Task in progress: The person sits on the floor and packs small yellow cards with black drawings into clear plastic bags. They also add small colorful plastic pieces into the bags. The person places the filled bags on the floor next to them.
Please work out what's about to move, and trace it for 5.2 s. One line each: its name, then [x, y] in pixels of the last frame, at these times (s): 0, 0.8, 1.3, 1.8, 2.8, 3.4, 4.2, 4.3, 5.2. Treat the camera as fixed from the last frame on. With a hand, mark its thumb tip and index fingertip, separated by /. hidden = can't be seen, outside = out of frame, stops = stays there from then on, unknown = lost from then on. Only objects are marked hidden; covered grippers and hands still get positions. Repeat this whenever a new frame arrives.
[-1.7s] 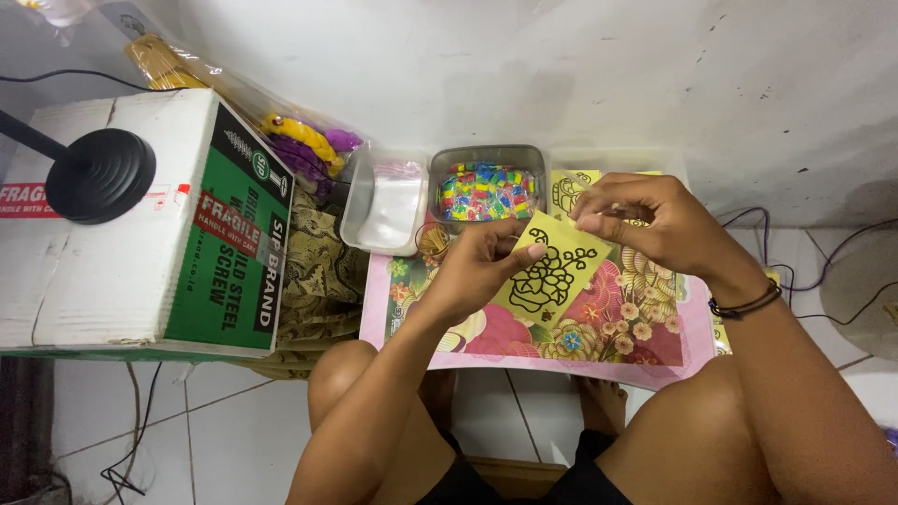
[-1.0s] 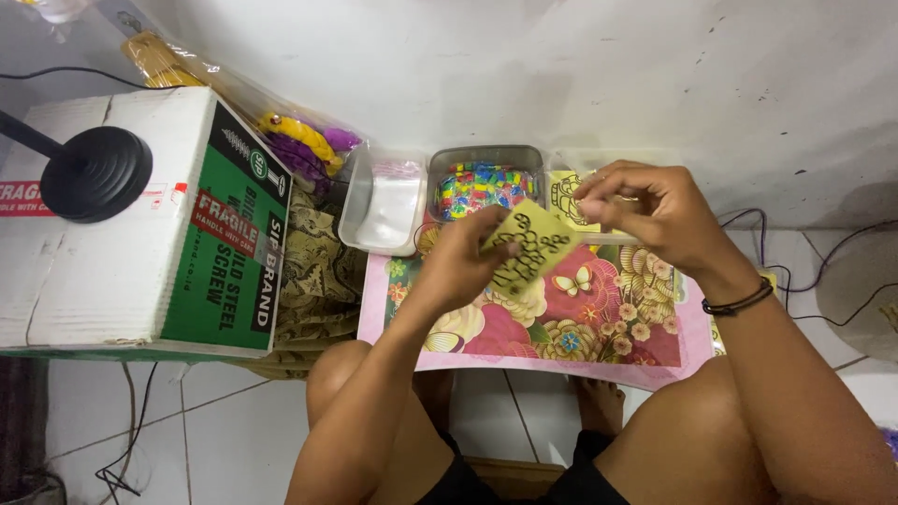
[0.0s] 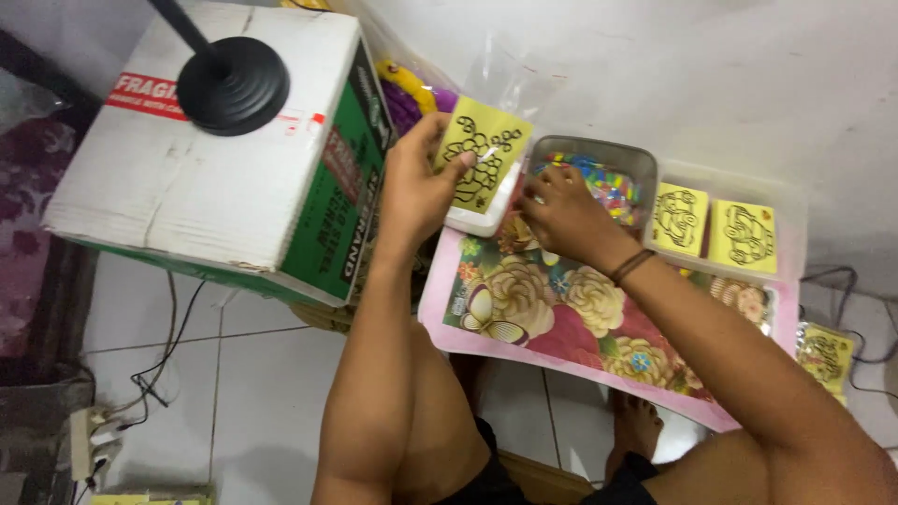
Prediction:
yellow card with flower drawing: [481, 154] [497, 173] [549, 182] [623, 241] [619, 232] [572, 150] [589, 175] [591, 177] [592, 183]
clear plastic bag: [491, 129] [508, 151] [566, 158] [638, 224] [631, 219] [577, 122] [599, 142] [603, 144] [609, 150]
left hand: [478, 160]/[474, 129] [485, 172]/[491, 147] [540, 190]/[547, 158] [609, 248]/[617, 196] [606, 229]/[615, 189] [555, 150]/[551, 118] [583, 171]/[574, 139] [585, 173]/[579, 142] [587, 177]/[583, 148]
right hand: [524, 210]/[525, 208] [513, 223]/[525, 219] [606, 185]/[616, 185] [798, 179]/[798, 167] [811, 168]/[775, 168] [633, 231]/[629, 219] [599, 244]/[606, 235] [597, 245]/[602, 236] [595, 223]/[604, 238]

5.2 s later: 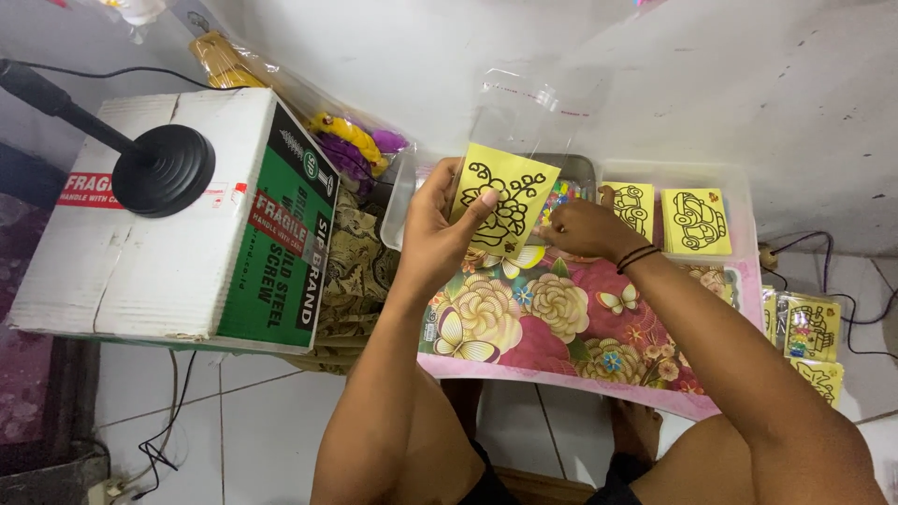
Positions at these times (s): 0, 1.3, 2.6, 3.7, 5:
yellow card with flower drawing: [502, 201] [521, 220] [552, 268] [553, 280] [562, 269]
clear plastic bag: [511, 168] [536, 204] [574, 253] [574, 272] [574, 264]
bunch of small colorful plastic pieces: hidden [628, 163] [606, 224] [572, 257] [551, 255]
left hand: [495, 196]/[489, 170] [518, 218]/[513, 184] [523, 273]/[559, 199] [557, 274]/[578, 202] [550, 270]/[565, 212]
right hand: [545, 230]/[560, 243] [605, 169]/[599, 152] [629, 230]/[627, 202] [589, 271]/[582, 228] [575, 251]/[582, 247]

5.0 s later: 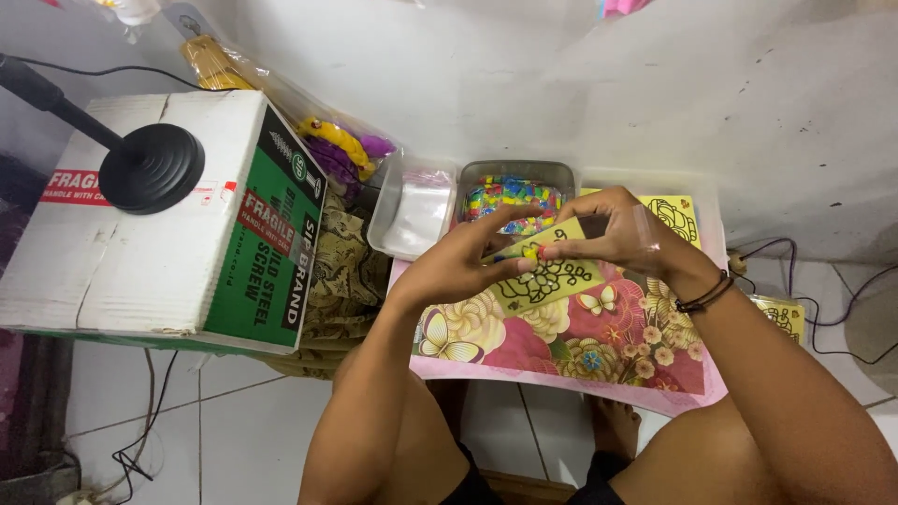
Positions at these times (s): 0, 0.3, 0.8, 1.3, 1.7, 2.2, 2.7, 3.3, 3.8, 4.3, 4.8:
yellow card with flower drawing: [542, 267] [544, 265] [479, 181] [500, 190] [548, 213] [533, 224] [535, 218] [553, 216] [550, 230] [536, 217] [572, 196]
clear plastic bag: [553, 261] [553, 259] [487, 157] [506, 167] [549, 191] [532, 210] [532, 215] [544, 215] [544, 230] [535, 218] [569, 197]
bunch of small colorful plastic pieces: [530, 252] [524, 250] [452, 181] [474, 188] [512, 239] [505, 244] [509, 231] [530, 234] [525, 251] [513, 241] [548, 225]
left hand: [528, 267]/[544, 210] [521, 263]/[533, 242] [460, 192]/[462, 169] [480, 200]/[478, 174] [526, 216]/[526, 194] [481, 187]/[466, 157] [490, 183]/[495, 171] [491, 183]/[491, 194] [509, 211]/[491, 175] [498, 205]/[503, 190] [507, 218]/[511, 181]
right hand: [554, 249]/[561, 245] [544, 243]/[564, 241] [584, 215]/[576, 195] [556, 218]/[538, 199] [586, 181]/[596, 134] [569, 201]/[575, 152] [567, 190]/[565, 168] [590, 176]/[584, 172] [577, 181]/[577, 176] [576, 202]/[566, 185] [610, 176]/[596, 165]

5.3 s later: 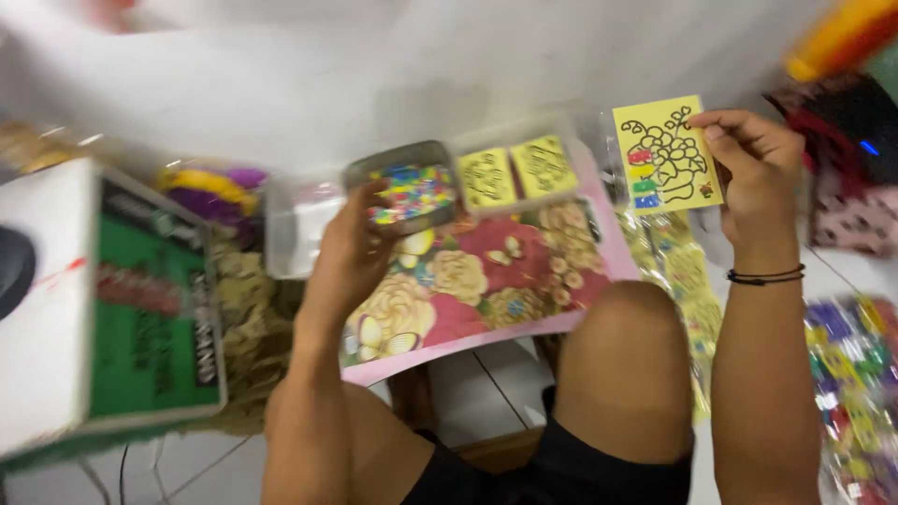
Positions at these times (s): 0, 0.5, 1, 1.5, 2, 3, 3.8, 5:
yellow card with flower drawing: [665, 154] [732, 293] [653, 336] [633, 289] [633, 290] hidden hidden hidden
clear plastic bag: [661, 156] [729, 293] [651, 335] [632, 289] [631, 289] hidden hidden hidden
bunch of small colorful plastic pieces: [643, 178] [709, 294] hidden hidden hidden hidden hidden hidden
clear plastic bag: hidden hidden hidden hidden hidden hidden [292, 238] [399, 209]
left hand: [394, 242]/[386, 186] [414, 255]/[408, 216] [398, 262]/[393, 227] [394, 267]/[390, 236] [398, 268]/[395, 242] [327, 313]/[341, 317] [309, 287]/[319, 287] [397, 225]/[387, 209]
right hand: [711, 137]/[700, 121] [758, 309]/[766, 288] [687, 345]/[672, 317] [653, 296]/[642, 279] [649, 294]/[652, 271] [322, 224]/[314, 221] [299, 226]/[301, 227] [410, 229]/[387, 141]

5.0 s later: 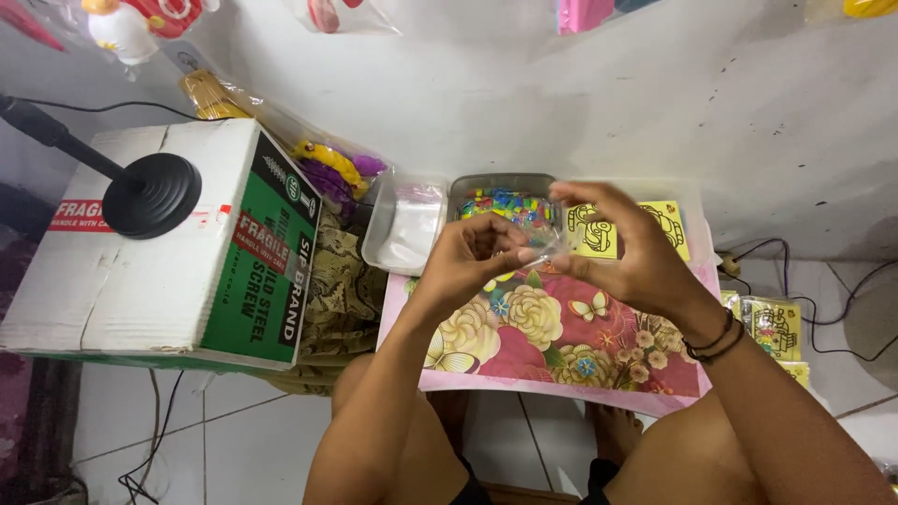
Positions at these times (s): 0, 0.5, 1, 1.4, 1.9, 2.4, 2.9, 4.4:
clear plastic bag: [540, 245] [534, 251] [513, 235] [473, 209] [477, 214] [481, 221] [486, 213] [493, 218]
left hand: [530, 259]/[523, 241] [519, 259]/[519, 259] [499, 259]/[483, 253] [461, 239]/[447, 230] [459, 248]/[442, 229] [460, 248]/[446, 231] [462, 245]/[450, 233] [467, 248]/[454, 235]
right hand: [550, 268]/[553, 184] [553, 234]/[548, 227] [552, 219]/[548, 229] [565, 222]/[547, 206] [552, 244]/[544, 235] [540, 262]/[531, 256] [595, 224]/[588, 195] [609, 214]/[618, 203]

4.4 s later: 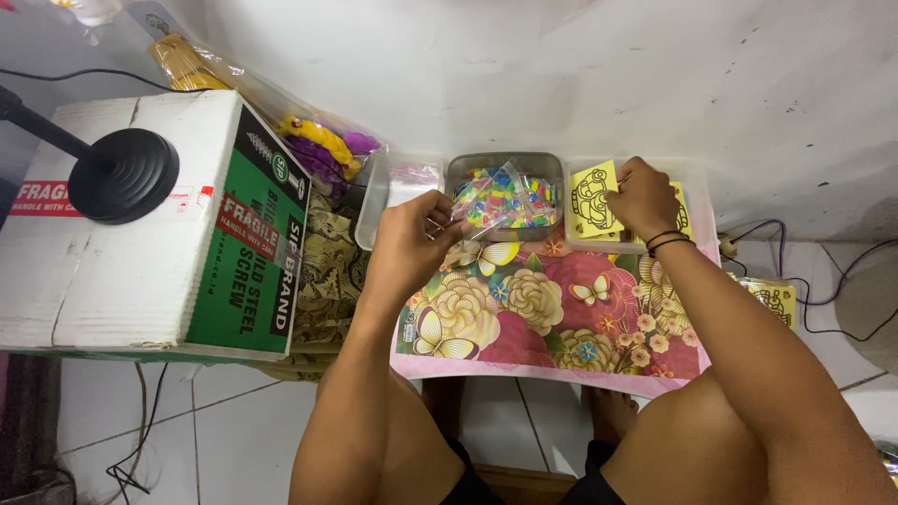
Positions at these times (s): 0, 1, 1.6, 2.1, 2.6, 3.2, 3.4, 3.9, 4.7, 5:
clear plastic bag: [497, 201] [511, 205] [509, 243] [511, 258] [509, 256] [519, 234] [519, 236] [515, 243] [529, 212] [529, 200]
yellow card with car drawing: [596, 198] [602, 152] [569, 182] [544, 217] [537, 217] [521, 244] [515, 253] [506, 262] [512, 217] [505, 204]
left hand: [469, 232]/[455, 218] [488, 237]/[477, 227] [493, 232]/[489, 232] [503, 238]/[504, 229] [508, 235]/[507, 225] [505, 229]/[505, 221] [507, 230]/[509, 220] [506, 231]/[505, 219] [454, 178]/[453, 168] [481, 210]/[480, 187]
right hand: [609, 196]/[619, 185] [612, 175]/[629, 144] [604, 177]/[596, 137] [588, 200]/[574, 164] [583, 201]/[576, 173] [581, 205]/[559, 210] [567, 214]/[546, 215] [557, 227]/[541, 227] [580, 211]/[590, 205] [575, 197]/[585, 197]

